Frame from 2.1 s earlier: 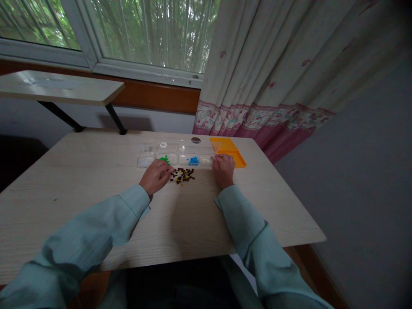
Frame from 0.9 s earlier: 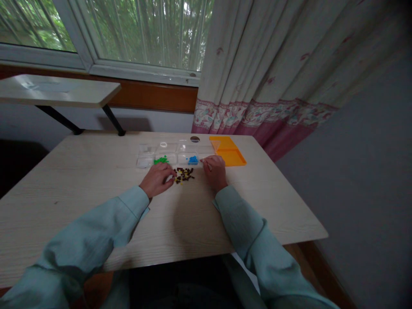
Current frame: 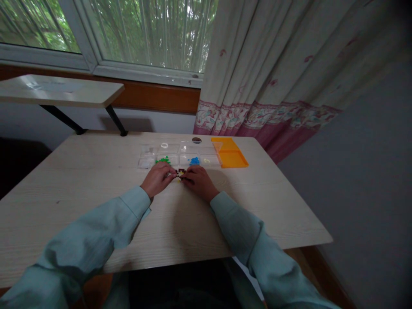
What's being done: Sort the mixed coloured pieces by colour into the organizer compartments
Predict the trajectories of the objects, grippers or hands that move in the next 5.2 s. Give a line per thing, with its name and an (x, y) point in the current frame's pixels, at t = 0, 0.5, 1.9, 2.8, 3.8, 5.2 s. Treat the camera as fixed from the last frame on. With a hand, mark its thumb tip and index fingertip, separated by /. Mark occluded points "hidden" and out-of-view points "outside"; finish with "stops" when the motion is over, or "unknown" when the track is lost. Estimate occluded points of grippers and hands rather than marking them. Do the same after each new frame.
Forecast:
small pale yellow piece: (176, 174) (180, 171) (211, 159) hidden hidden hidden
right hand: (182, 181)/(180, 177) (183, 176)/(181, 173) (213, 158)/(210, 160) (205, 161)/(202, 164) stops

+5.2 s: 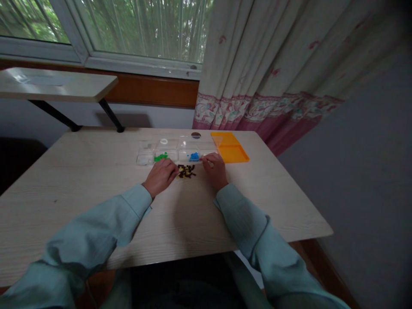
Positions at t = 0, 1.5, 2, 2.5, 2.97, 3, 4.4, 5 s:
small pale yellow piece: (178, 171) (182, 166) (211, 153) (211, 155) hidden hidden hidden hidden
left hand: (178, 172)/(177, 173) (181, 165)/(182, 169) (175, 163)/(178, 165) (176, 164)/(178, 165) (179, 172)/(182, 169) stops
right hand: (203, 157)/(199, 161) (184, 170)/(182, 169) (214, 151)/(214, 154) (214, 153)/(213, 155) (197, 161)/(197, 163) (197, 161)/(197, 164) (193, 164)/(193, 166) (193, 164)/(192, 166)

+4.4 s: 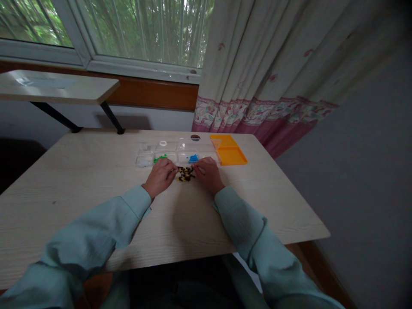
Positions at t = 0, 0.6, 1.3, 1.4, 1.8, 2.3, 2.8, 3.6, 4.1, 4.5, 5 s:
small pale yellow piece: hidden (176, 174) (179, 168) (179, 168) (181, 169) (208, 158) (209, 157) hidden hidden hidden hidden
right hand: (193, 166)/(192, 168) (192, 166)/(192, 168) (180, 172)/(182, 169) (181, 172)/(182, 170) (185, 169)/(186, 169) (212, 156)/(212, 158) (211, 156)/(210, 158) (190, 177)/(189, 175) (188, 176)/(186, 175) stops

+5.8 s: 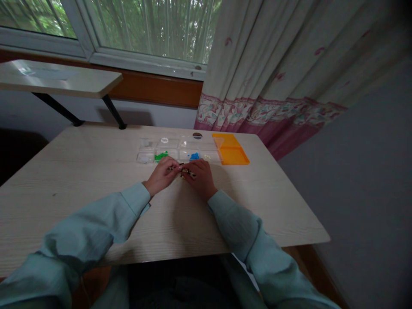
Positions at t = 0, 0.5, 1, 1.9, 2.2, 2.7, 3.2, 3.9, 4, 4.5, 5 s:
small pale yellow piece: (182, 167) (180, 169) (205, 157) (211, 156) (211, 156) hidden hidden hidden hidden hidden hidden
left hand: (181, 167)/(179, 170) (180, 166)/(181, 171) (172, 164)/(175, 162) (173, 170)/(178, 170) (173, 169)/(176, 167) (176, 170)/(178, 167) (175, 169)/(177, 168) (177, 170)/(177, 171) (176, 170)/(177, 170) (179, 169)/(177, 170) (178, 164)/(177, 166)
right hand: (181, 172)/(182, 168) (183, 171)/(181, 170) (206, 156)/(205, 157) (214, 155)/(213, 156) (213, 155)/(211, 156) (203, 158)/(203, 160) (202, 158)/(202, 160) (201, 159)/(201, 161) stops

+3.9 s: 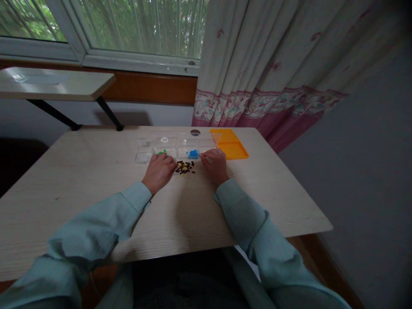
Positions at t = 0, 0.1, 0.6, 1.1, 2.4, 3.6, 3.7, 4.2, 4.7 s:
left hand: (176, 168)/(177, 169) (175, 168)/(176, 168) (178, 167)/(176, 168) (176, 162)/(176, 164) (175, 161)/(178, 165) (180, 173)/(183, 170) stops
right hand: (200, 155)/(200, 157) (200, 155)/(200, 158) (200, 155)/(200, 157) (198, 157)/(197, 158) (211, 151)/(210, 153) (194, 169)/(192, 167) (193, 169)/(190, 168) (194, 166)/(193, 165) (194, 165)/(192, 164)

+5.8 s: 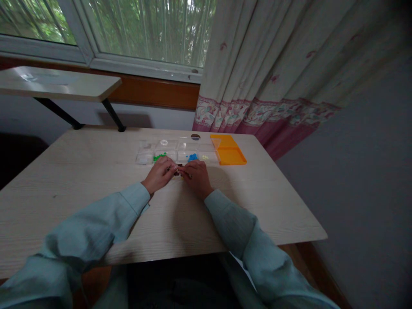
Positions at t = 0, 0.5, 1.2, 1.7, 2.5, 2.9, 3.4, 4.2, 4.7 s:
small pale yellow piece: (178, 167) (206, 158) hidden hidden hidden hidden hidden hidden hidden
left hand: (177, 167)/(177, 171) (176, 166)/(177, 169) (181, 174)/(185, 171) (178, 171)/(182, 170) stops
right hand: (178, 172)/(177, 171) (207, 156)/(206, 158) (200, 159)/(198, 159) (197, 160)/(196, 160) (198, 159)/(196, 160) (197, 159)/(195, 160) (197, 160)/(195, 161) (183, 171)/(181, 168) (184, 172)/(181, 170)

